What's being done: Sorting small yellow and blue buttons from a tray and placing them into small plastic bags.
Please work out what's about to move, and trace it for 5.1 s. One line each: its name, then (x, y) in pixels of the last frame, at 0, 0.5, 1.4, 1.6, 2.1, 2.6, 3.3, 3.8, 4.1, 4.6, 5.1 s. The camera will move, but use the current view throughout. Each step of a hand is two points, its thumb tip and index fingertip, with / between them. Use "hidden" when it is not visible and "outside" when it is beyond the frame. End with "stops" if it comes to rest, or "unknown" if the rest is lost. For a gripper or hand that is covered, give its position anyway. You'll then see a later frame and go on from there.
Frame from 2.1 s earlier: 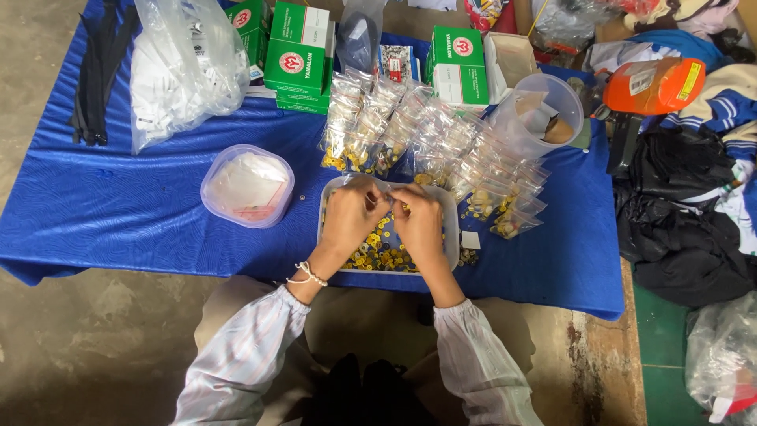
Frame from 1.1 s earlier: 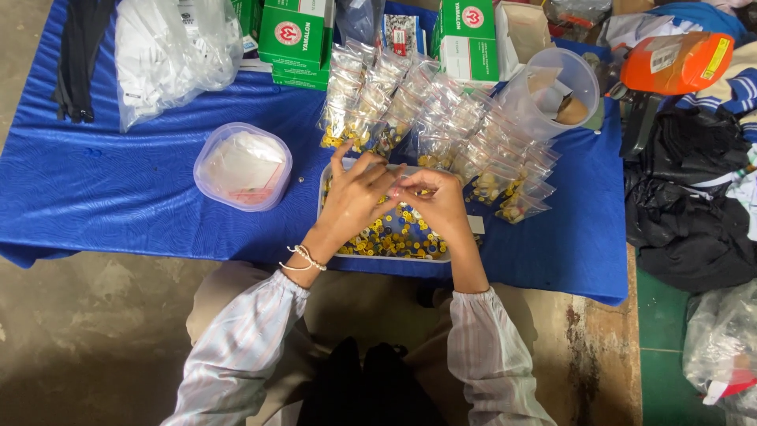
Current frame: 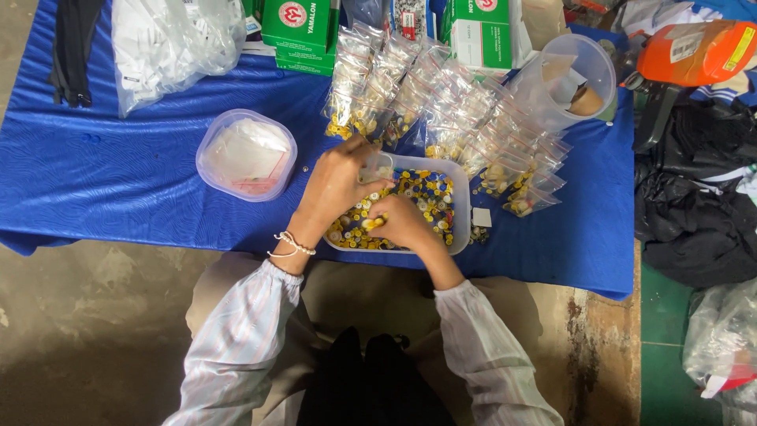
small clear zip bag: (376, 168) (400, 188) (385, 166) (385, 163) (381, 162) (393, 183) (402, 191) (398, 182) (389, 171) (389, 173) (399, 186)
left hand: (381, 183)/(379, 151) (406, 206)/(402, 181) (396, 178)/(384, 156) (395, 176)/(384, 154) (393, 175)/(383, 144) (397, 196)/(394, 175) (408, 204)/(404, 180) (403, 195)/(402, 173) (394, 185)/(390, 156) (394, 186)/(391, 160) (404, 198)/(402, 175)
right hand: (364, 232)/(367, 220) (413, 188)/(414, 176) (423, 199)/(428, 180) (398, 195)/(410, 172) (367, 207)/(369, 187) (421, 192)/(412, 178) (413, 185)/(408, 172) (434, 179)/(428, 170) (387, 219)/(394, 208) (394, 216)/(397, 208) (414, 187)/(405, 171)

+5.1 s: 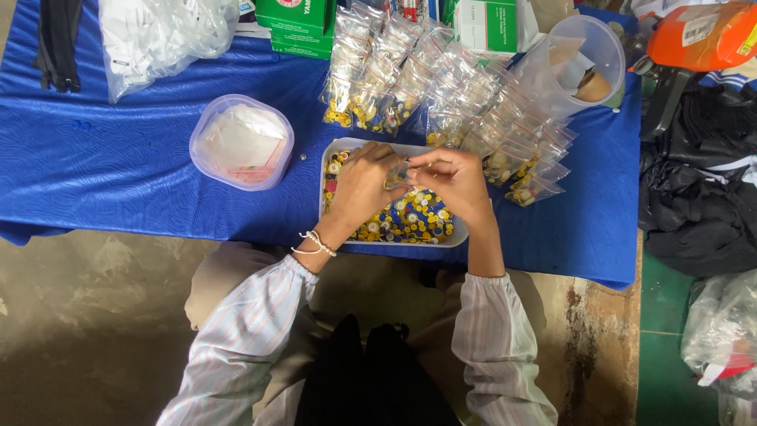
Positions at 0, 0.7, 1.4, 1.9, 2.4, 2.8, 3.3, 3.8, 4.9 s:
small clear zip bag: (399, 175) (387, 160) (405, 177) (384, 147) (407, 155) (414, 170) (301, 38) (313, 52) (308, 48)
left hand: (404, 187)/(403, 163) (393, 170)/(388, 143) (409, 192)/(407, 167) (404, 155)/(387, 146) (400, 153)/(400, 148) (414, 175)/(416, 168) (293, 28)/(300, 7) (314, 39)/(317, 40) (271, 157)/(266, 152)
right hand: (415, 176)/(405, 160) (384, 211)/(382, 205) (425, 175)/(413, 161) (406, 192)/(403, 180) (411, 165)/(409, 158) (419, 167)/(421, 165) (447, 142)/(448, 134) (449, 143)/(448, 135) (431, 147)/(436, 140)

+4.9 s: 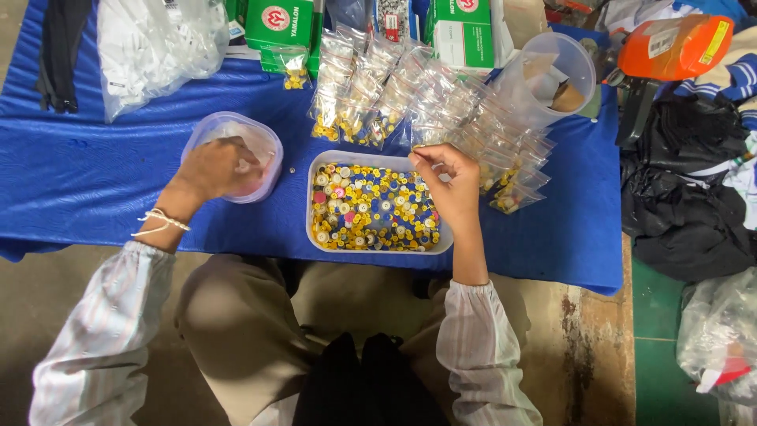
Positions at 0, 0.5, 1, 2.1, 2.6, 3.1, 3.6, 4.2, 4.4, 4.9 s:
small clear zip bag: (246, 159) (229, 135) (389, 161) (370, 156) (376, 150) (391, 178) (387, 182) (348, 148) (348, 150) (361, 166)
left hand: (261, 171)/(256, 166) (215, 135)/(222, 131) (370, 164)/(375, 154) (380, 175)/(380, 178) (374, 170)/(368, 176) (389, 197)/(401, 155) (385, 202)/(391, 165) (353, 158)/(343, 136) (350, 166)/(346, 135) (360, 174)/(360, 157)
right hand: (410, 156)/(413, 149) (423, 156)/(423, 149) (391, 171)/(401, 147) (389, 169)/(384, 168) (398, 165)/(392, 166) (388, 178)/(387, 172) (390, 189)/(401, 175) (354, 213)/(365, 196) (333, 230)/(332, 204) (375, 204)/(374, 196)

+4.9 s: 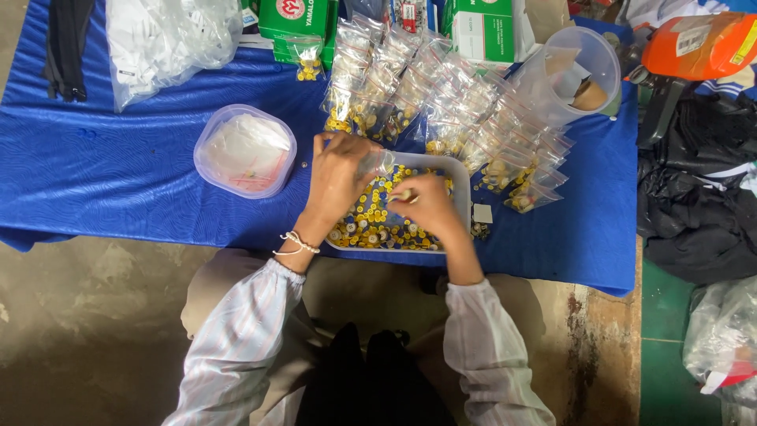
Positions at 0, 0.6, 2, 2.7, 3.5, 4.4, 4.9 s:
small clear zip bag: (377, 163) (398, 180) (373, 142) (392, 167) (403, 187) (380, 152) (385, 164)
left hand: (376, 171)/(376, 154) (403, 186)/(399, 169) (390, 154)/(371, 127) (396, 180)/(393, 151) (414, 194)/(405, 172) (392, 166)/(378, 141) (397, 176)/(388, 152)
right hand: (389, 202)/(388, 193) (406, 180)/(409, 171) (341, 233)/(336, 191) (394, 215)/(390, 203) (421, 185)/(418, 164) (357, 232)/(368, 219) (402, 204)/(401, 187)

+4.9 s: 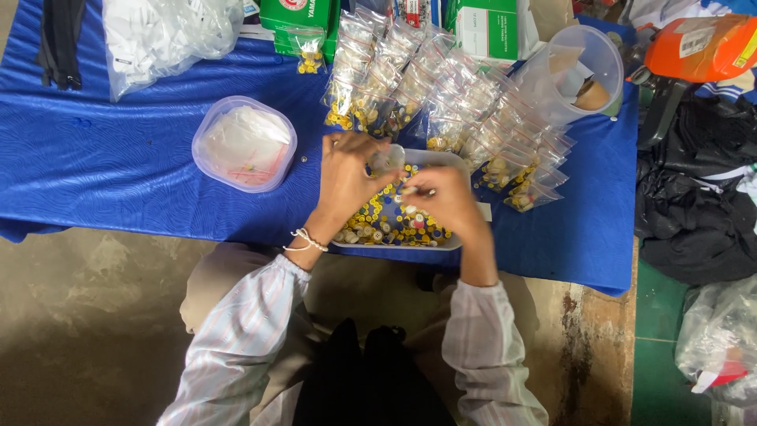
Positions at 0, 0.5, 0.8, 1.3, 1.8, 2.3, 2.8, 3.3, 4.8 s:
small clear zip bag: (386, 160) (402, 182) (401, 179) (406, 185) (415, 184) (456, 173) (418, 194) (309, 54) (313, 56)
left hand: (397, 172)/(389, 147) (414, 191)/(403, 170) (412, 187)/(403, 170) (422, 209)/(412, 169) (417, 192)/(413, 167) (417, 213)/(421, 158) (420, 183)/(425, 175) (300, 51)/(304, 56) (255, 138)/(253, 129)
right hand: (402, 200)/(401, 183) (420, 176)/(417, 162) (417, 182)/(413, 167) (422, 191)/(416, 184) (431, 181)/(429, 160) (463, 163)/(459, 168) (423, 180)/(420, 174) (431, 168)/(434, 150) (408, 174)/(411, 156)

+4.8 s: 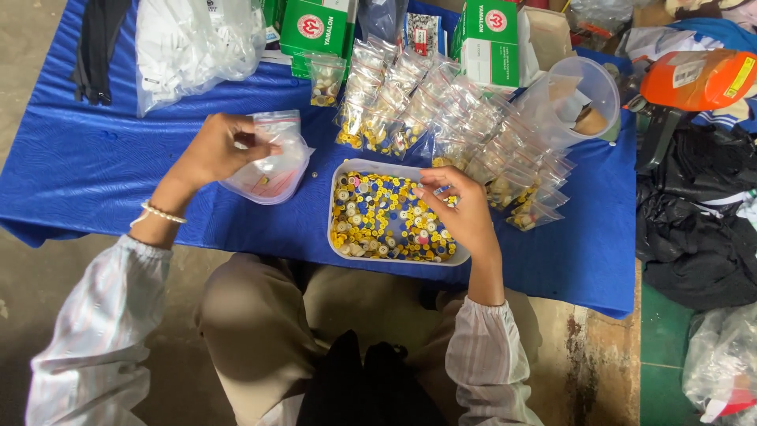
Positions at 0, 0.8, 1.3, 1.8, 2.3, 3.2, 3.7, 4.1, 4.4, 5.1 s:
small clear zip bag: (276, 133) (409, 172) (395, 172) (403, 177) (409, 178) (409, 193) (408, 181) (413, 193) (402, 192) (385, 172)
small clear zip bag: hidden (417, 186) (477, 187) (451, 192) (456, 188) (443, 199) (456, 191) (441, 196) (438, 195) hidden
left hand: (273, 153)/(272, 145) (399, 182)/(390, 154) (379, 174)/(383, 172) (405, 191)/(417, 185) (398, 187)/(404, 181) (400, 204)/(409, 182) (379, 183)/(388, 169) (419, 202)/(420, 181) (411, 205)/(413, 179) (404, 188)/(395, 153)
right hand: (415, 190)/(418, 174) (428, 185)/(435, 183) (490, 174)/(488, 161) (421, 189)/(417, 189) (425, 181)/(430, 170) (422, 193)/(411, 192) (426, 190)/(430, 178) (407, 200)/(415, 185) (403, 201)/(410, 183) (390, 233)/(386, 219)

